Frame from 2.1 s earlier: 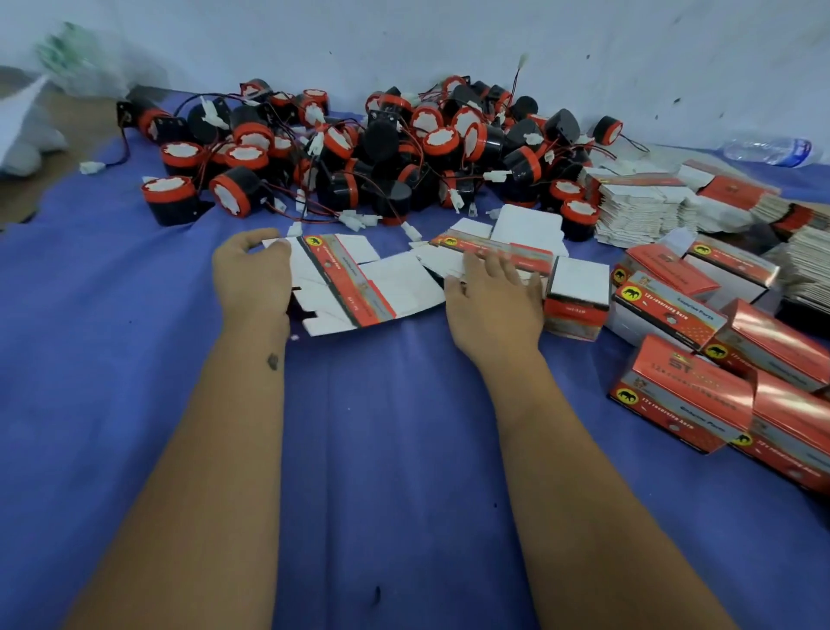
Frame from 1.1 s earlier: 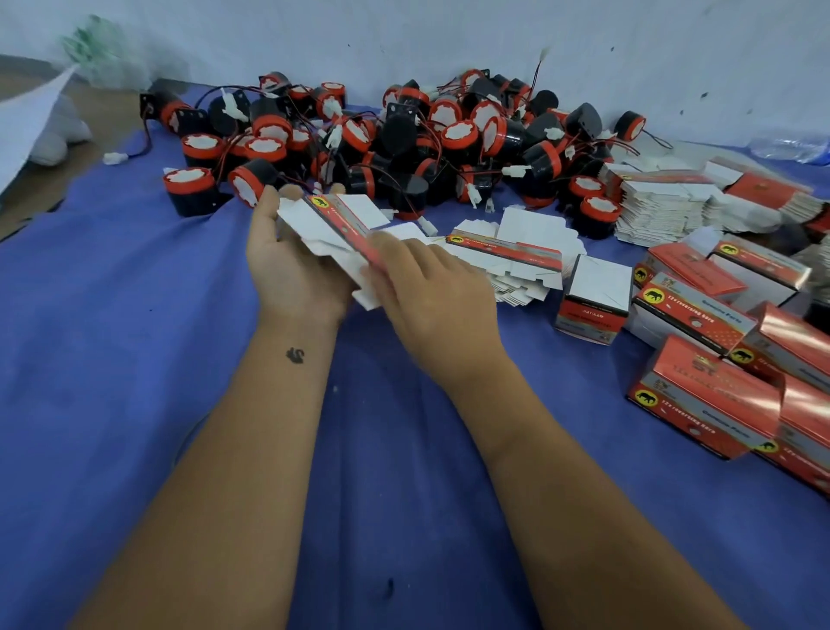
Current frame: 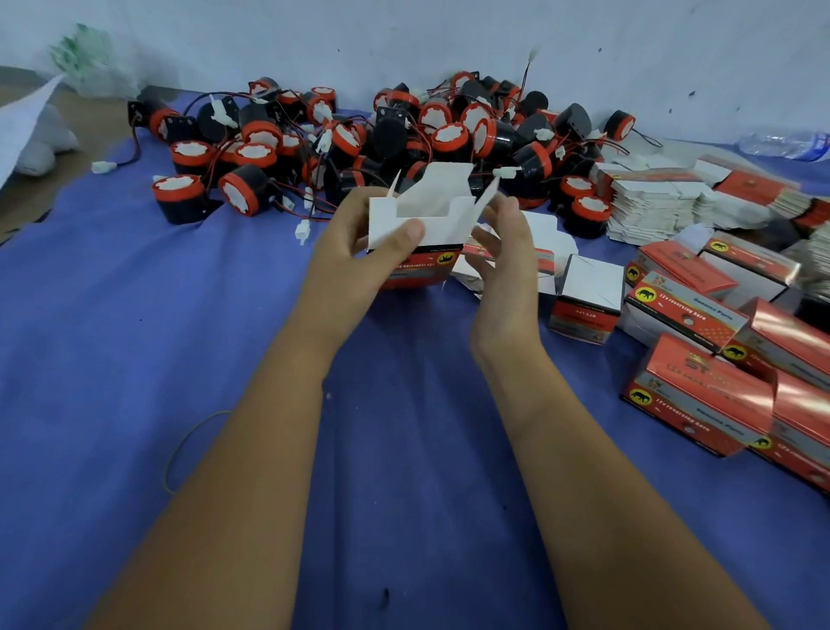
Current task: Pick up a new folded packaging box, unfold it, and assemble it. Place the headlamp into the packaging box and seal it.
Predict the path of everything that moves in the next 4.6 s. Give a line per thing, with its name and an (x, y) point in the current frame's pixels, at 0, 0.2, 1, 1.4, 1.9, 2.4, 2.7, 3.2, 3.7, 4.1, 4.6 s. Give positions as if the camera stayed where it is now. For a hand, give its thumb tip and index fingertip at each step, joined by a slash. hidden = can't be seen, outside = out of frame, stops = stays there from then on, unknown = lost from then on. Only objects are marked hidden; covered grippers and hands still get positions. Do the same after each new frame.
red and white packaging box: (421, 244) (414, 253) (414, 270) (412, 273) (419, 269) (372, 241) (374, 250) (364, 240) (343, 186) (326, 198) (346, 219)
red and black headlamp: hidden hidden hidden hidden hidden hidden hidden hidden hidden (387, 184) (411, 183)
left hand: (420, 219)/(410, 195) (409, 216)/(406, 186) (405, 237)/(403, 193) (396, 232)/(415, 229) (400, 242)/(407, 218) (345, 225)/(321, 190) (363, 250)/(367, 202) (288, 219)/(306, 224) (360, 205)/(311, 169) (326, 255)/(319, 182) (370, 233)/(360, 236)
right hand: (494, 203)/(470, 198) (442, 222)/(444, 204) (453, 216)/(447, 181) (439, 247)/(419, 229) (433, 250)/(436, 221) (389, 271)/(392, 261) (381, 308)/(372, 277) (393, 221)/(375, 218) (383, 196)/(366, 190) (384, 200)/(379, 169) (456, 190)/(447, 179)

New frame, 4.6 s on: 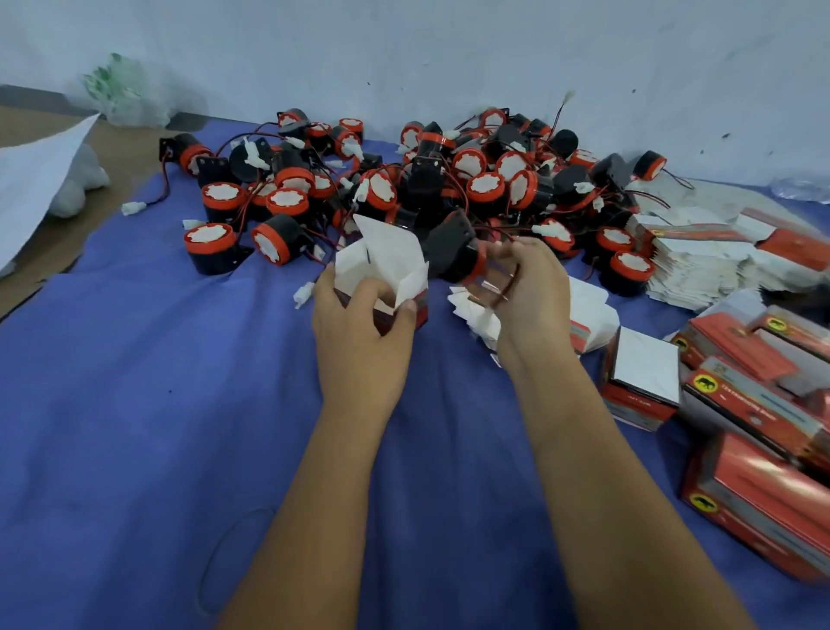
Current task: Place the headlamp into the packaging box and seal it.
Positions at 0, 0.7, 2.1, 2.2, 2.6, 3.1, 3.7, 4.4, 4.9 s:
red and white packaging box: (386, 286) (461, 352) (445, 347) (448, 346) (446, 341) (448, 345) (459, 355) stops
red and black headlamp: (455, 249) (561, 306) (439, 327) (445, 319) (450, 329) (455, 321) (456, 312) (437, 338) (440, 338)
left hand: (410, 301)/(401, 305) (479, 372)/(440, 274) (460, 358)/(431, 282) (462, 356)/(428, 282) (454, 358)/(427, 282) (456, 360)/(426, 277) (462, 348)/(444, 277) (441, 326)/(441, 310) (437, 325)/(443, 306)
right hand: (502, 258)/(496, 250) (626, 321)/(622, 317) (456, 270)/(434, 275) (473, 249)/(457, 258) (487, 297)/(448, 283) (493, 295)/(484, 280) (505, 288)/(513, 291) (511, 287)/(506, 307) (465, 286)/(450, 284)

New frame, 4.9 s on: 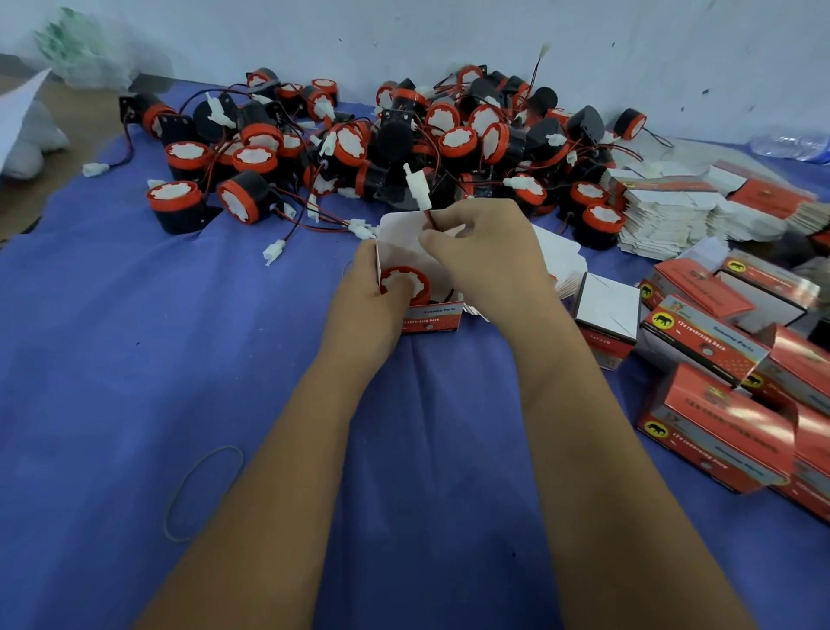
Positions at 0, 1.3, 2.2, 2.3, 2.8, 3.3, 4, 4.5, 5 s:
red and black headlamp: (406, 284) (405, 281) (406, 282) (406, 282) (422, 287) (426, 292) (422, 293) hidden hidden
left hand: (404, 273)/(409, 254) (409, 271)/(407, 240) (386, 239)/(428, 235) (391, 248)/(425, 231) (403, 277)/(411, 223) (424, 255)/(412, 241) (400, 277)/(421, 241) (392, 271)/(417, 265) (399, 307)/(403, 261)
right hand: (427, 229)/(413, 228) (453, 269)/(432, 257) (471, 263)/(446, 235) (471, 257)/(450, 219) (462, 261)/(469, 224) (463, 264)/(460, 244) (450, 277)/(465, 238) (461, 300)/(438, 274) (426, 308)/(432, 273)

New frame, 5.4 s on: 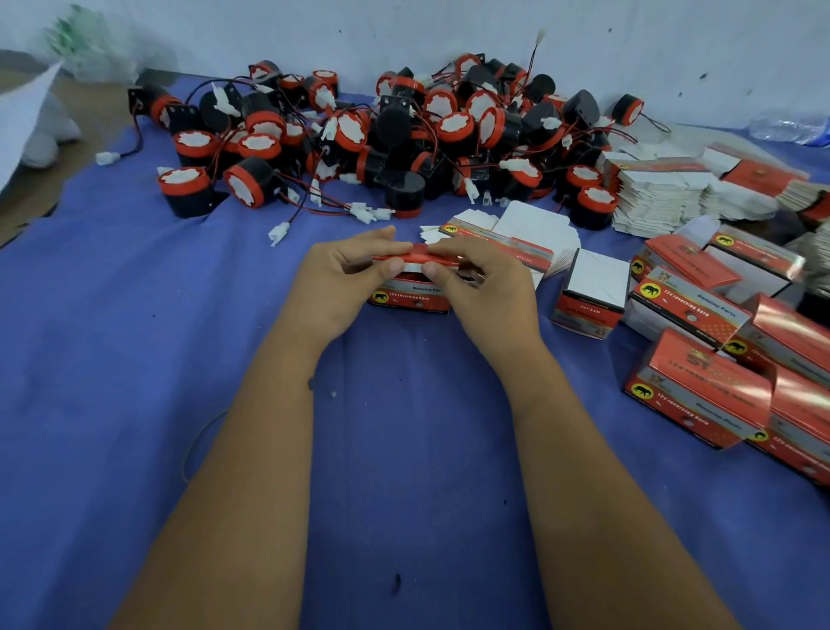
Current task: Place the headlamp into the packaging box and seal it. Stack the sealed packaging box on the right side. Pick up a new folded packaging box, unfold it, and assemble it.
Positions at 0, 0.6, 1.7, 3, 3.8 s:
red and white packaging box: (412, 277) (414, 266) (414, 262) (754, 261) (724, 252)
closed red box with white bottom: (593, 292) (593, 292) (593, 292) (570, 247) hidden
left hand: (398, 260)/(407, 233) (401, 272)/(406, 243) (374, 244)/(390, 223) (545, 235)/(545, 242) (505, 305)/(517, 263)
right hand: (428, 262)/(428, 243) (429, 279)/(440, 268) (425, 285)/(439, 262) (693, 223)/(706, 195) (582, 289)/(588, 279)

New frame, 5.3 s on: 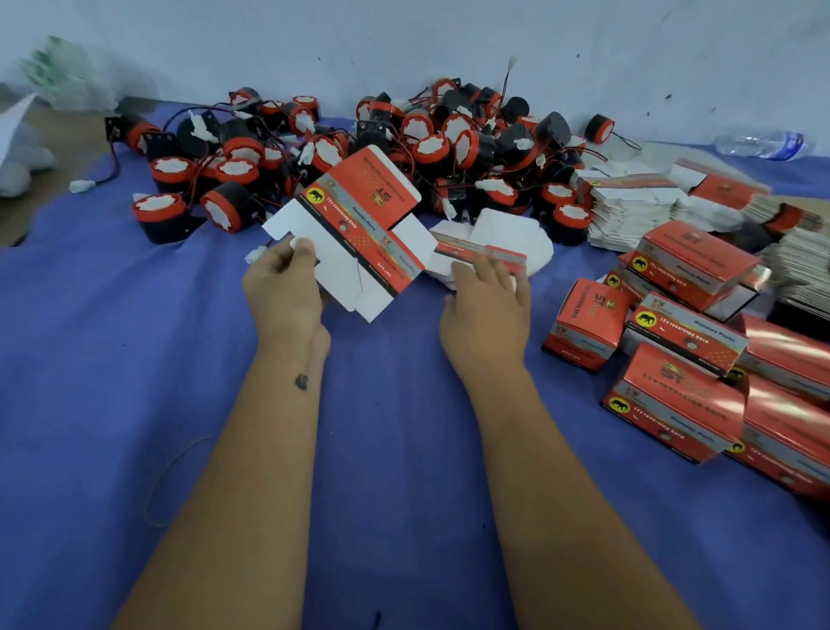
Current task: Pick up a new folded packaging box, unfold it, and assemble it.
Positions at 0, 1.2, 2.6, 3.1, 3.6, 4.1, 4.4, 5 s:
red and white packaging box: (359, 234) (418, 238) (443, 266) (419, 264) (412, 274) (412, 278) stops
left hand: (303, 241)/(320, 241) (454, 309)/(402, 213) (449, 298)/(441, 238) (417, 248)/(406, 213) (387, 249)/(395, 223) (377, 229)/(400, 206) (386, 247)/(402, 209) (393, 263)/(404, 225)
right hand: (450, 291)/(454, 257) (452, 261)/(511, 213) (495, 272)/(483, 252) (435, 236)/(436, 226) (424, 244)/(437, 220) (447, 228)/(430, 205) (431, 260)/(426, 220) (423, 266)/(427, 234)

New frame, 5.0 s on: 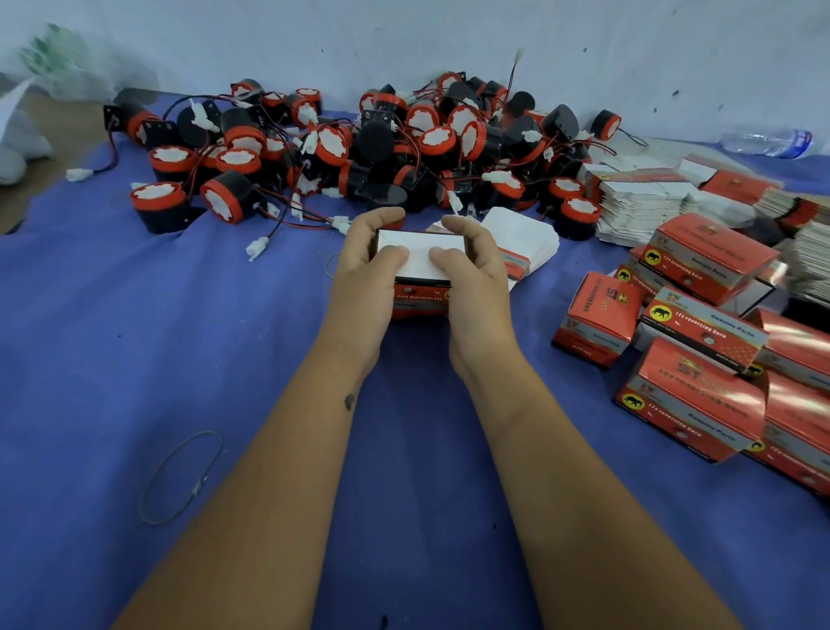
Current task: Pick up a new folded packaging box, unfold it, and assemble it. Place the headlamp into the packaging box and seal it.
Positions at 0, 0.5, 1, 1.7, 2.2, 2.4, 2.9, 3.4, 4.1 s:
red and white packaging box: (421, 270) (420, 264) (371, 245) (354, 235) (296, 239) (309, 242) (327, 244) (333, 254) (366, 290)
red and black headlamp: (384, 197) (384, 197) (384, 197) (384, 197) (384, 197) (384, 197) (372, 198) (434, 223) (388, 239)
small stack of flat folded boxes: (515, 249) (515, 249) (515, 249) (515, 249) (504, 227) (521, 237) (529, 245) stops
left hand: (399, 253)/(411, 214) (394, 246)/(401, 211) (333, 210)/(319, 212) (323, 239)/(336, 240) (265, 239)/(249, 223) (278, 239)/(253, 224) (292, 241)/(269, 234) (304, 234)/(278, 239) (336, 210)/(379, 218)
right hand: (430, 256)/(434, 224) (435, 252)/(437, 232) (387, 275)/(399, 270) (339, 305)/(338, 276) (399, 280)/(442, 254) (419, 254)/(436, 220) (353, 209)/(379, 179) (423, 216)/(451, 202) (365, 266)/(396, 202)

